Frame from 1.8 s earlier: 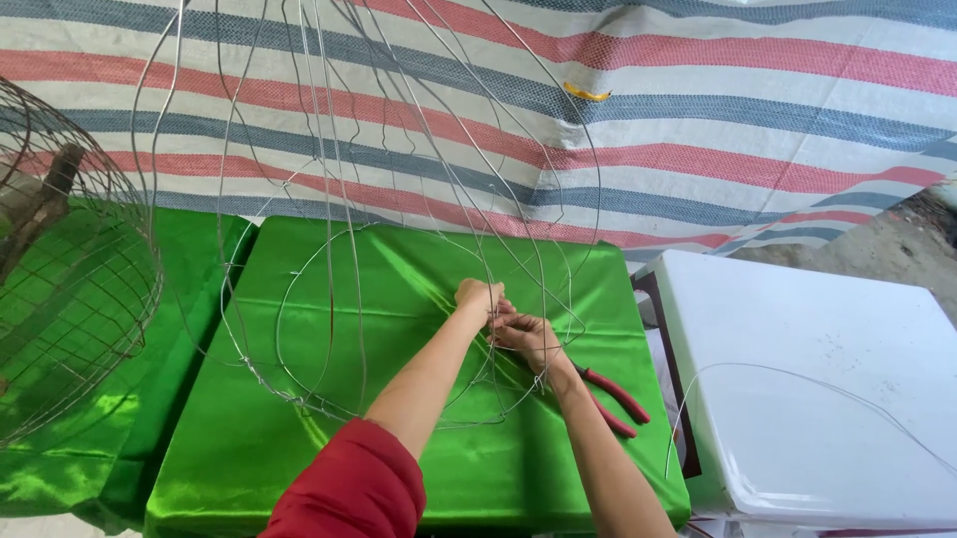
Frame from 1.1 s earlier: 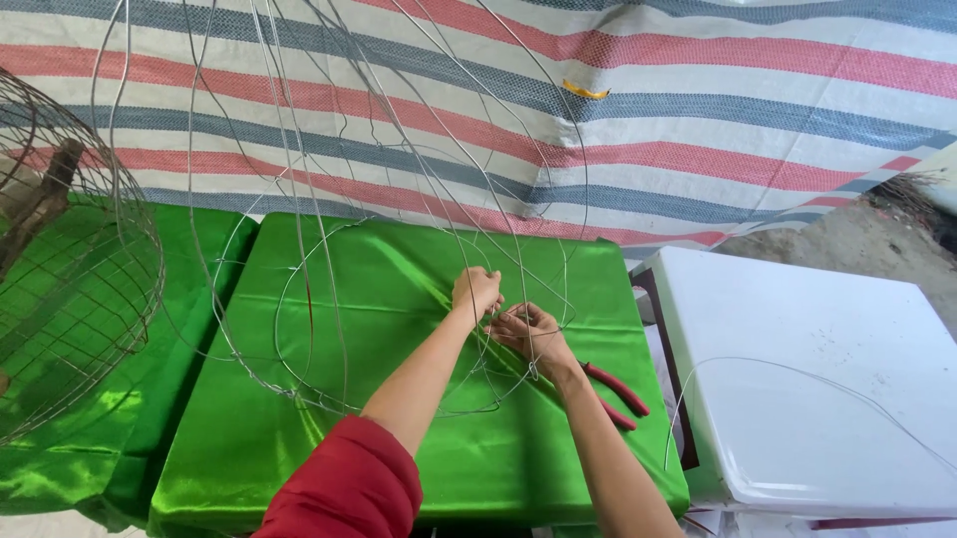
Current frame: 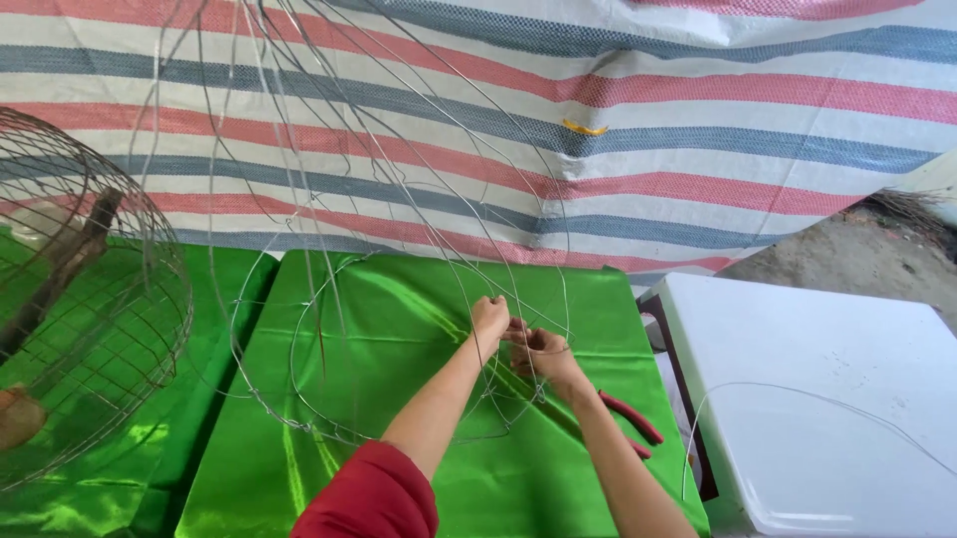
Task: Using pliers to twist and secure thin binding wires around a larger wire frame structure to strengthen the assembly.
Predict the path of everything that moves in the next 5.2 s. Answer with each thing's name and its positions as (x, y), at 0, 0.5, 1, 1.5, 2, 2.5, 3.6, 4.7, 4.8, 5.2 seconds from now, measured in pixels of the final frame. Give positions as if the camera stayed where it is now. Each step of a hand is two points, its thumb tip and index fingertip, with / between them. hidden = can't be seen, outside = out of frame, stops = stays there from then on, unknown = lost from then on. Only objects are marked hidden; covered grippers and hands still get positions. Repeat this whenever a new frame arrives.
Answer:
silver wire cage frame: (371, 239) (378, 240) (376, 238) (392, 241) (390, 246) (378, 243) (382, 238) (383, 243) (381, 244) (363, 240)
left hand: (513, 300)/(513, 309) (506, 302)/(509, 313) (508, 304)/(512, 313) (514, 309)/(517, 316) (512, 318)/(520, 319) (513, 310)/(517, 316) (511, 308)/(517, 320) (510, 304)/(515, 319) (508, 304)/(517, 324) (507, 299)/(518, 349)
right hand: (510, 343)/(516, 344) (548, 189)/(535, 184) (550, 168)/(541, 144) (377, 25)/outside outside outside (576, 286)/(576, 274) (571, 287)/(566, 279) (569, 284)/(563, 275) (563, 276)/(554, 265)

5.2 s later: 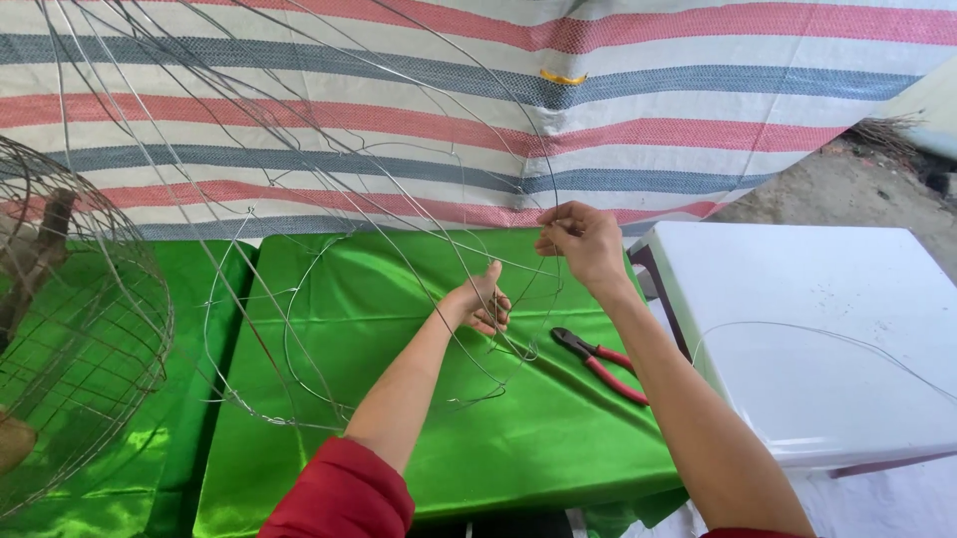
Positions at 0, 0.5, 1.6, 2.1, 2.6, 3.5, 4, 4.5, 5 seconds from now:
silver wire cage frame: (336, 212) (332, 212) (399, 212) (411, 210) (383, 210) (396, 214) (398, 213) (384, 213) (385, 212)
left hand: (494, 259)/(510, 307) (510, 282)/(500, 304) (500, 304)/(504, 305) (502, 287)/(494, 295) (513, 301)/(503, 310) (491, 321)/(476, 327) (485, 324)/(468, 328) (478, 319)/(462, 324) (467, 309)/(453, 323)
right hand: (551, 230)/(540, 219) (555, 236)/(544, 226) (627, 220)/(609, 218) (608, 244)/(592, 241) (573, 253)/(561, 248) (561, 277)/(557, 263) stops

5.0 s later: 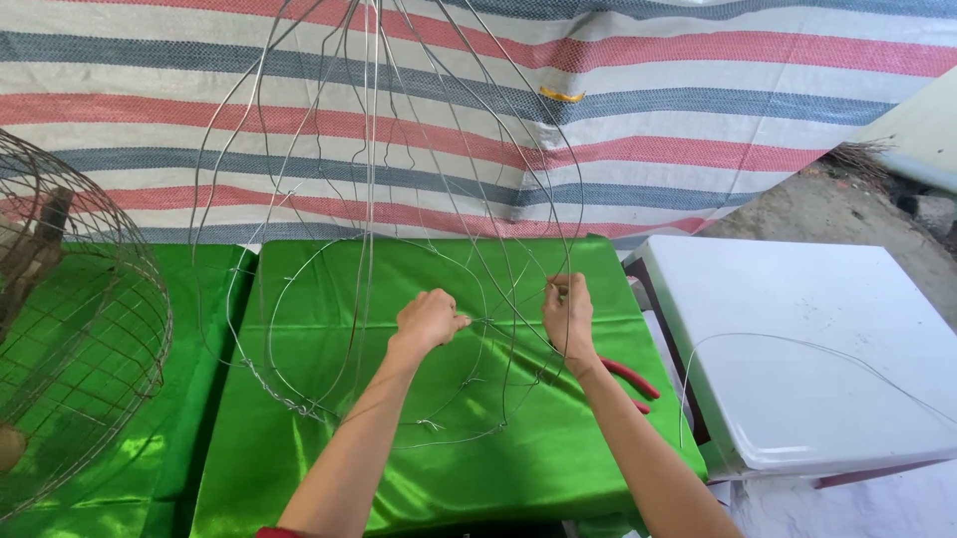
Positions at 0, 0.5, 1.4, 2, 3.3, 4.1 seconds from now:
left hand: (465, 322)/(451, 336) (449, 305)/(445, 315) (429, 282)/(439, 271) (427, 281)/(439, 274) (585, 213)/(597, 199) (592, 223)/(605, 205)

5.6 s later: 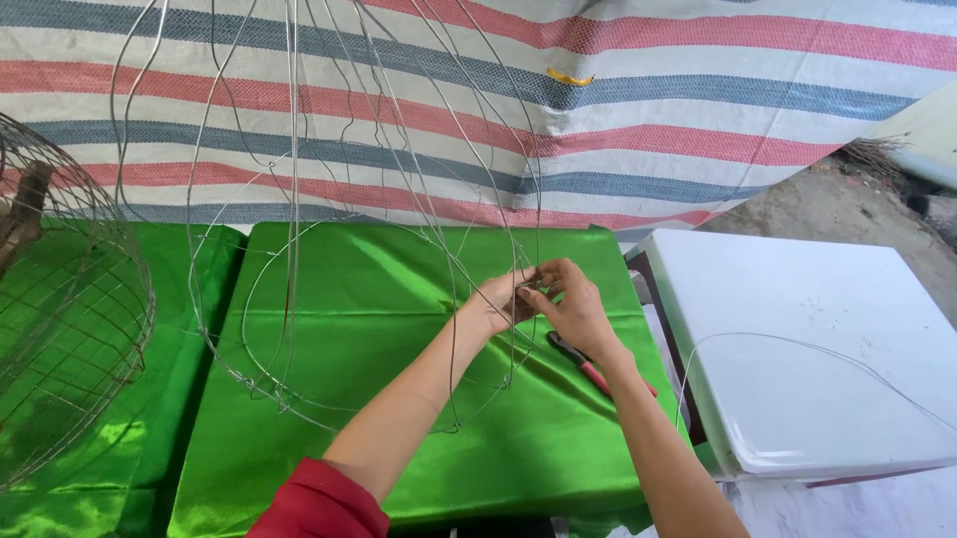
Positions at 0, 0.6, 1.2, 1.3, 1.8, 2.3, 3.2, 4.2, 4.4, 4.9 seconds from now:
left hand: (539, 268)/(545, 273) (542, 261)/(547, 268) (556, 249)/(556, 264) (549, 257)/(550, 261) (547, 267)/(540, 275) (555, 270)/(545, 280) (551, 266)/(548, 282) (537, 286)/(540, 274) stops
right hand: (527, 293)/(540, 269) (537, 284)/(539, 281) (525, 287)/(548, 245) (525, 285)/(549, 246) (553, 269)/(550, 260) (566, 265)/(554, 266) (564, 272)/(561, 267) (551, 291)/(537, 270) (550, 295)/(540, 268) (548, 285)/(536, 262)

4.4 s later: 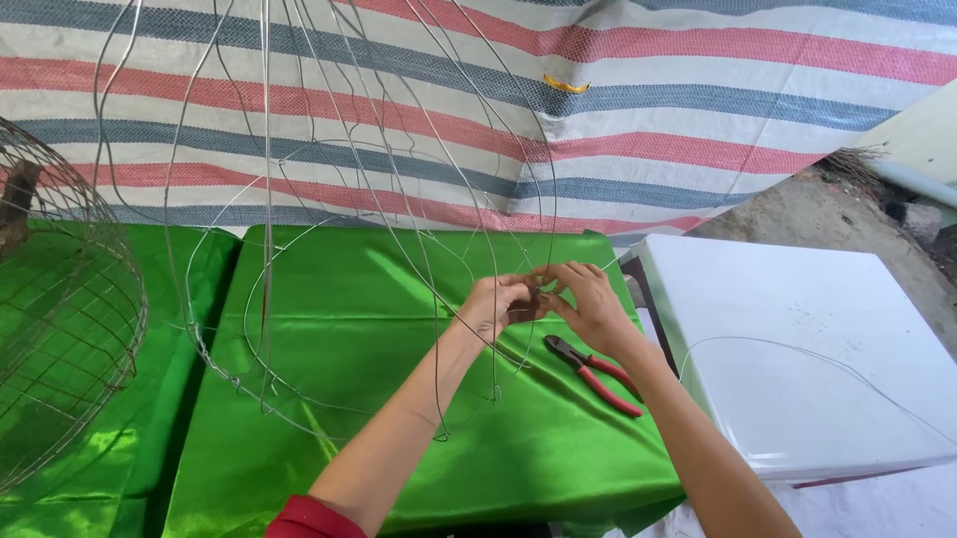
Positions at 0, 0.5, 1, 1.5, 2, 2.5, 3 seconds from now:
silver wire cage frame: (338, 209) (345, 211) (337, 210) (331, 207) (307, 199) (308, 193) (301, 193)
left hand: (534, 296)/(537, 278) (534, 293)/(536, 278) (539, 285)/(538, 279) (532, 289)/(532, 277) (520, 283)/(515, 272) (531, 263)/(527, 259) (527, 252)/(523, 249)
right hand: (546, 298)/(537, 271) (545, 288)/(533, 265) (544, 286)/(536, 276) (532, 289)/(527, 264) (519, 287)/(509, 259) (527, 280)/(515, 276) (501, 296)/(491, 292)

